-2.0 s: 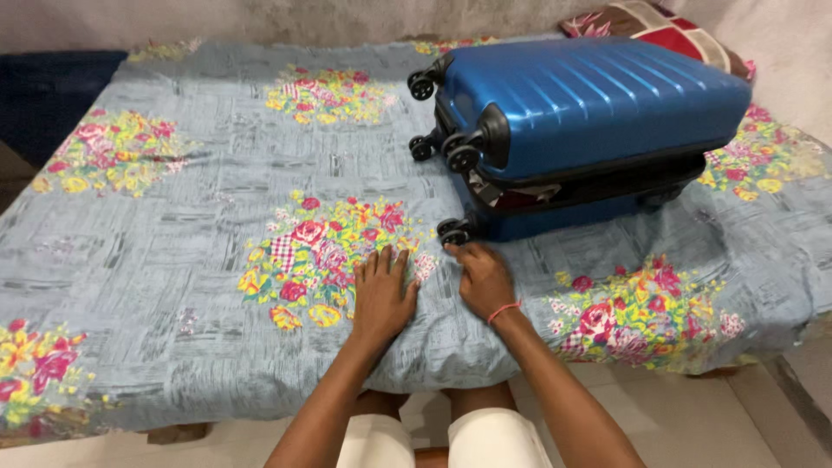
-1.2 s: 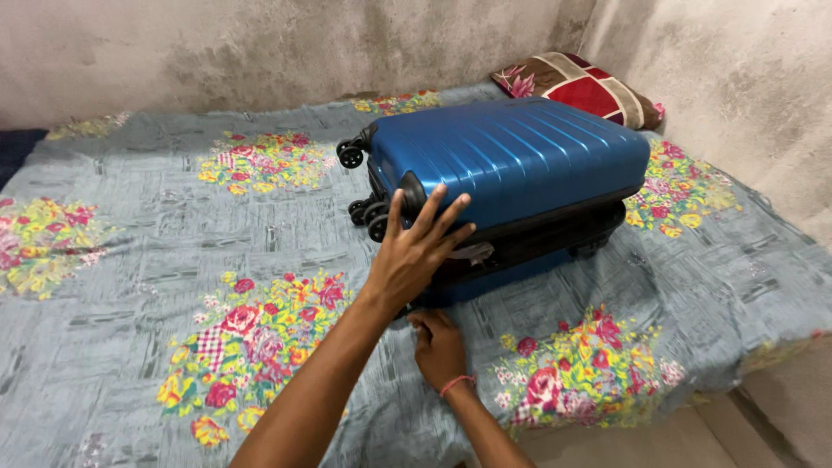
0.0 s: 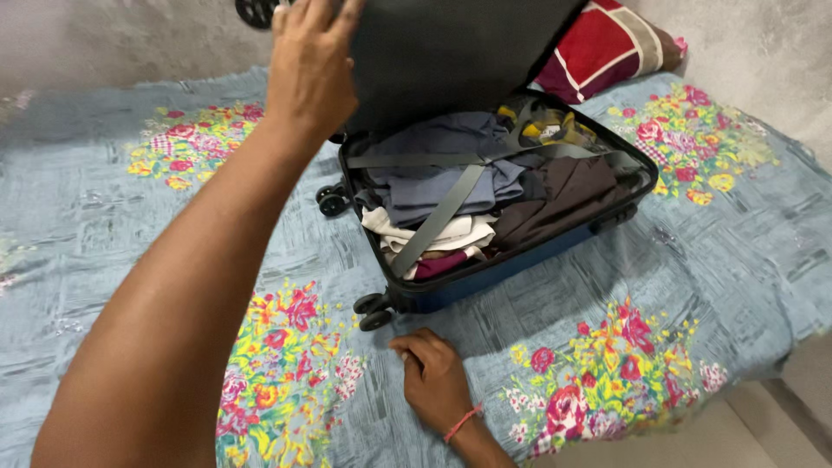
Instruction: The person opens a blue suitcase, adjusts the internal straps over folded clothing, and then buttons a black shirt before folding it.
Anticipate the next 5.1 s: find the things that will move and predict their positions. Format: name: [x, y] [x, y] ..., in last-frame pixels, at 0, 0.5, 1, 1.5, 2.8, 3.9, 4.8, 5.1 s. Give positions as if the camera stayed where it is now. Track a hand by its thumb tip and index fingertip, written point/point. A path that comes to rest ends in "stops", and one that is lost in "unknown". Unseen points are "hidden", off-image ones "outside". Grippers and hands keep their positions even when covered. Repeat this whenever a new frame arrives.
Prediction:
blue hard-shell suitcase: [487, 175] [460, 166] stops
grey packing straps with buckle: [494, 157] [494, 157] [494, 157] [494, 157] [501, 170] stops
left hand: [346, 65]/outside [418, 202]/[412, 174] [414, 240]/[396, 204] [415, 246]/[420, 212] [489, 182]/[484, 161] [490, 177]/[481, 177] stops
right hand: [408, 354]/[396, 347] [405, 356]/[394, 349] [408, 362]/[395, 354] [407, 365]/[397, 359] [517, 184]/[511, 156] [519, 175]/[519, 166] [514, 183]/[520, 181] [508, 182]/[517, 181]

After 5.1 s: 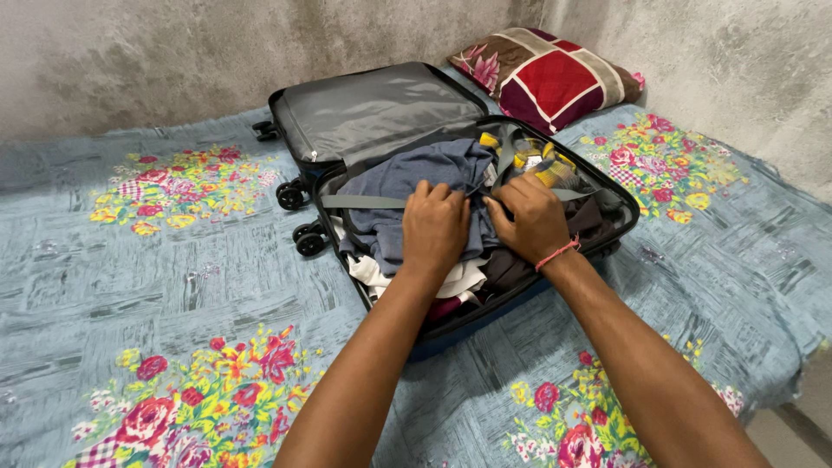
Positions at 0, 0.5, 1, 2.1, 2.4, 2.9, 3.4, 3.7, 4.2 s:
blue hard-shell suitcase: [437, 178] [437, 178] [437, 178] [437, 178] [437, 178] [445, 188] [439, 188] [443, 195] [492, 295]
left hand: [469, 200]/[462, 201] [472, 200]/[461, 195] [470, 211]/[460, 187] [462, 216]/[462, 194] [478, 286]/[468, 263] [466, 319]/[458, 312] [446, 333]/[453, 318] [463, 345]/[467, 332] outside
right hand: [487, 201]/[496, 199] [492, 200]/[496, 193] [495, 204]/[491, 174] [503, 212]/[494, 182] [512, 220]/[514, 218] [504, 307]/[515, 271] [501, 317]/[508, 268] [517, 335]/[511, 293] outside/[586, 446]

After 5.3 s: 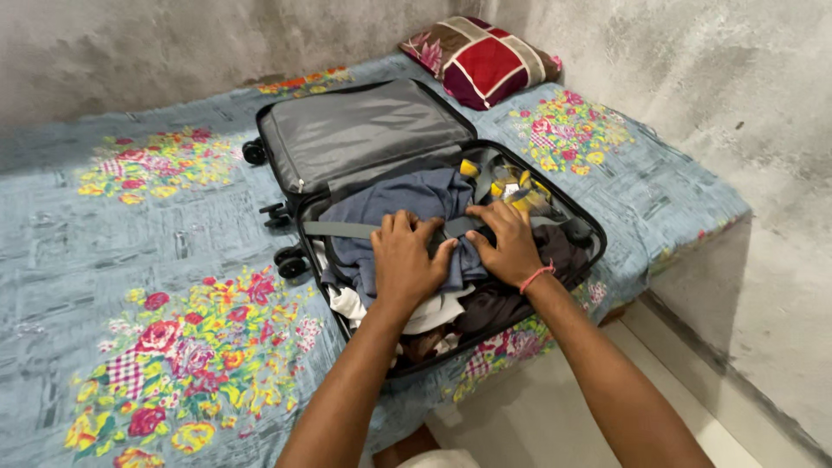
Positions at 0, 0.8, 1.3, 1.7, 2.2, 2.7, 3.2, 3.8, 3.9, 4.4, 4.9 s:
left hand: [453, 243]/[440, 222] [445, 245]/[446, 231] [443, 238]/[447, 224] [439, 240]/[446, 229] [439, 238]/[440, 219] [444, 244]/[440, 223] [449, 244]/[436, 233] [439, 237]/[424, 238] [451, 242]/[435, 245] [453, 243]/[441, 245] [449, 238]/[440, 234]
right hand: [466, 235]/[470, 212] [466, 240]/[476, 223] [470, 239]/[474, 220] [473, 244]/[468, 221] [469, 237]/[463, 212] [476, 229]/[468, 215] [485, 230]/[473, 218] [463, 232]/[471, 226] [473, 238]/[483, 233] stops

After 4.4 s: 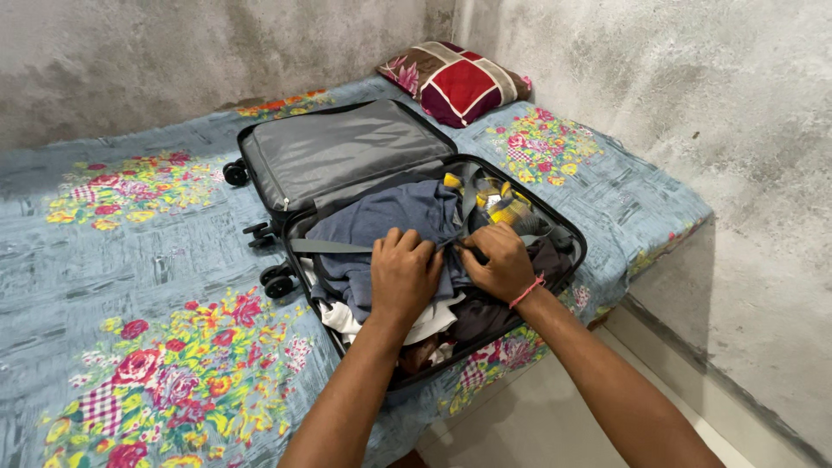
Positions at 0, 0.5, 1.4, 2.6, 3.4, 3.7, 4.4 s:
left hand: [443, 252]/[431, 255] [439, 248]/[430, 245] [430, 249]/[439, 239] [429, 246]/[424, 242] [439, 256]/[431, 227] [439, 256]/[426, 223] [440, 253]/[431, 230]
right hand: [461, 249]/[469, 247] [460, 247]/[468, 242] [465, 243]/[463, 220] [463, 251]/[449, 227] [470, 247]/[458, 225] stops

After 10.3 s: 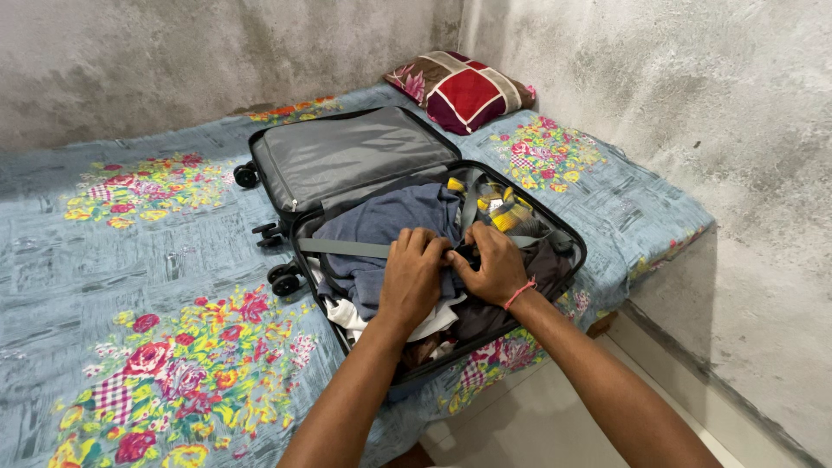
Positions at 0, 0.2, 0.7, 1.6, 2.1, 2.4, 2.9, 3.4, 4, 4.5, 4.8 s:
left hand: [443, 257]/[448, 243] [441, 256]/[447, 242] [441, 254]/[446, 240] [435, 255]/[444, 244] [434, 256]/[445, 245] [433, 256]/[444, 244] [437, 256]/[447, 242] [435, 256]/[449, 241] [433, 257]/[447, 240] [419, 261]/[438, 240] [419, 257]/[438, 239]
right hand: [448, 255]/[470, 244] [451, 254]/[467, 240] [455, 255]/[466, 238] [471, 244]/[462, 237] [476, 242]/[468, 236] [489, 231]/[483, 227] [475, 240]/[471, 232] [474, 248]/[467, 237] [473, 246]/[464, 235] [502, 227]/[495, 214] [487, 230]/[482, 222]

